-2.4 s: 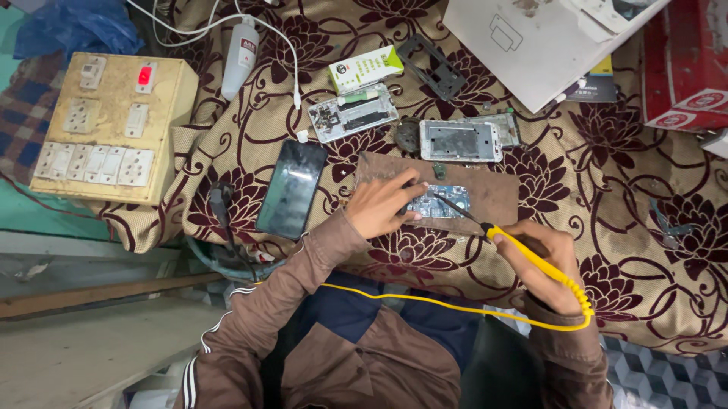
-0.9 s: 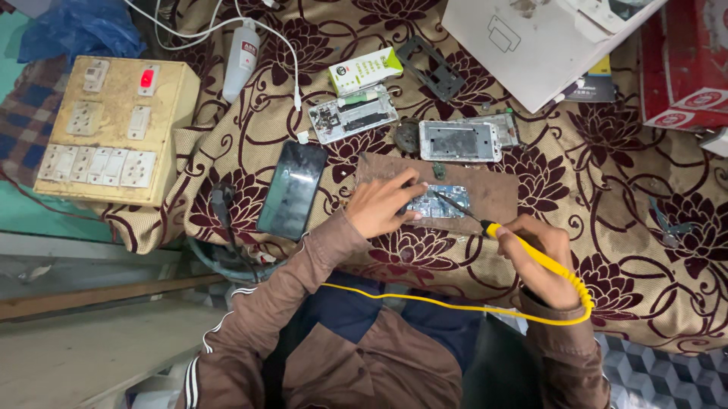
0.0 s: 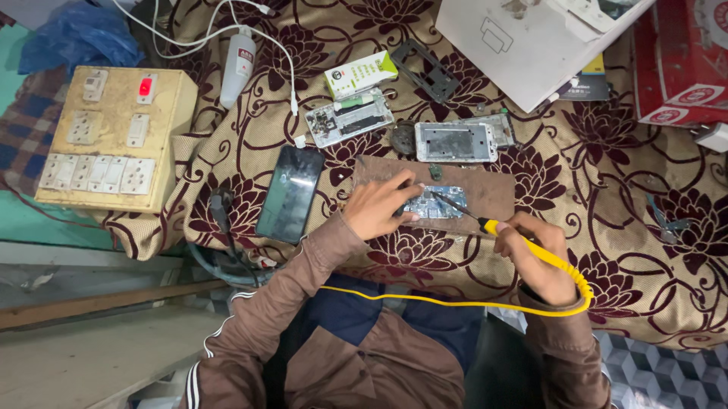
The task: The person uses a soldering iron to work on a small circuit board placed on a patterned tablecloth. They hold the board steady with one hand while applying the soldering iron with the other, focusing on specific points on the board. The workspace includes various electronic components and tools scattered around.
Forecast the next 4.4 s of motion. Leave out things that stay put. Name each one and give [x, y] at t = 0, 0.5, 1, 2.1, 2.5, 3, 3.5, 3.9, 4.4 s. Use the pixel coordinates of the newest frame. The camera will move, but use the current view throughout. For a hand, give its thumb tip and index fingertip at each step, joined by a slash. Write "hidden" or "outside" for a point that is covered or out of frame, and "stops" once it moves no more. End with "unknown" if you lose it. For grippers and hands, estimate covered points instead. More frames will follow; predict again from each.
right hand: [503, 231]/[499, 241] [500, 240]/[497, 241] [501, 246]/[497, 237] [502, 239]/[497, 238] [497, 237]/[494, 238] [501, 231]/[500, 245] [497, 240]/[494, 239] stops

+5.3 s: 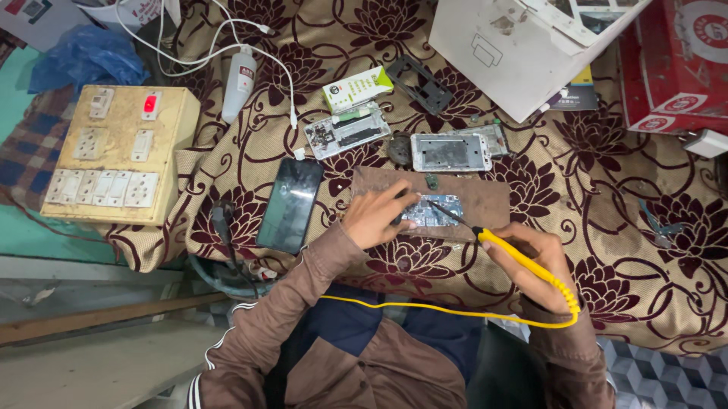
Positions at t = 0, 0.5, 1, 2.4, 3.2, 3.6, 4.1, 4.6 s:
left hand: [411, 226]/[415, 198] [412, 226]/[417, 198] [415, 226]/[418, 199] [414, 228]/[419, 199] [416, 227]/[419, 200] [413, 228]/[417, 200] [413, 227]/[414, 195] [413, 225]/[414, 183]
right hand: [492, 252]/[487, 241] [487, 252]/[484, 247] [489, 254]/[486, 246] [500, 239]/[499, 248] [497, 253]/[491, 237] [495, 243]/[491, 243] stops

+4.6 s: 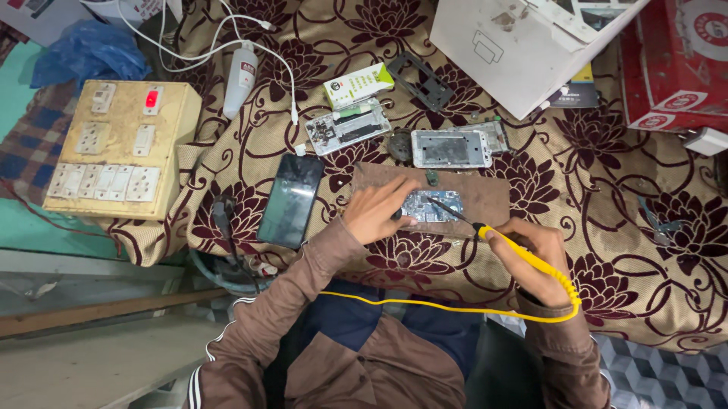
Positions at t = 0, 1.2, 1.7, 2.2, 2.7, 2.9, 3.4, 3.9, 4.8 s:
yellow soldering iron: [498, 240] [498, 240] [506, 239] [506, 240] [461, 215] [497, 239] [493, 239] [488, 237] [497, 244]
black and orange precision screwdriver: hidden [448, 351] hidden hidden hidden hidden hidden hidden [391, 169]
left hand: [413, 222]/[414, 180] [527, 383]/[571, 369] [496, 243]/[496, 225] [524, 257]/[508, 237] [573, 314]/[628, 293] [447, 177]/[485, 148] [407, 173]/[445, 140] [420, 177]/[445, 154] unknown
right hand: [491, 238]/[491, 243] [490, 257]/[494, 239] [501, 240]/[497, 240] [499, 238]/[499, 237] [498, 244]/[498, 237] [493, 242]/[492, 239] [488, 239]/[488, 238] [481, 236]/[485, 242] [493, 249]/[492, 243]

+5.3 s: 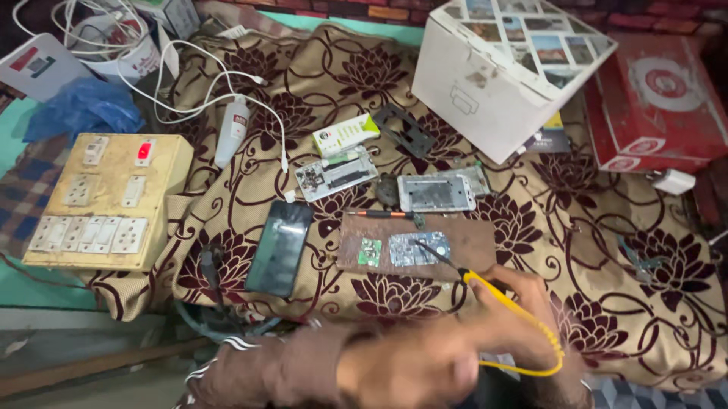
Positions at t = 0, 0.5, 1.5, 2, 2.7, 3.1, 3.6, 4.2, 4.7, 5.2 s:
yellow soldering iron: [482, 285] [480, 283] [490, 284] [492, 289] [492, 285] [492, 288] [497, 285] stops
left hand: outside/[546, 344] [404, 274]/[407, 227] [407, 262]/[415, 234] stops
right hand: [479, 289]/[476, 283] [476, 286]/[475, 281] [482, 288]/[481, 276] [485, 298]/[483, 275] [487, 289]/[488, 274] [486, 291]/[489, 276] [494, 283]/[491, 285] [488, 286]/[487, 287] [497, 281]/[494, 285] [498, 283]/[492, 285]

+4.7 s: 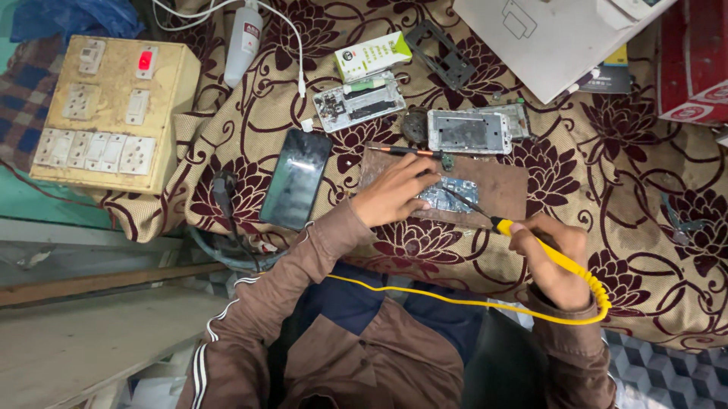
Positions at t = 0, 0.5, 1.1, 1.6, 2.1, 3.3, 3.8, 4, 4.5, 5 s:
right hand: [518, 232]/[514, 236] [518, 234]/[511, 236] [512, 236]/[509, 238] [510, 238]/[506, 240] [507, 240]/[505, 239] [507, 238]/[504, 235] [505, 236]/[504, 234] [504, 242]/[506, 234] [505, 245]/[503, 230] [516, 226]/[513, 237]

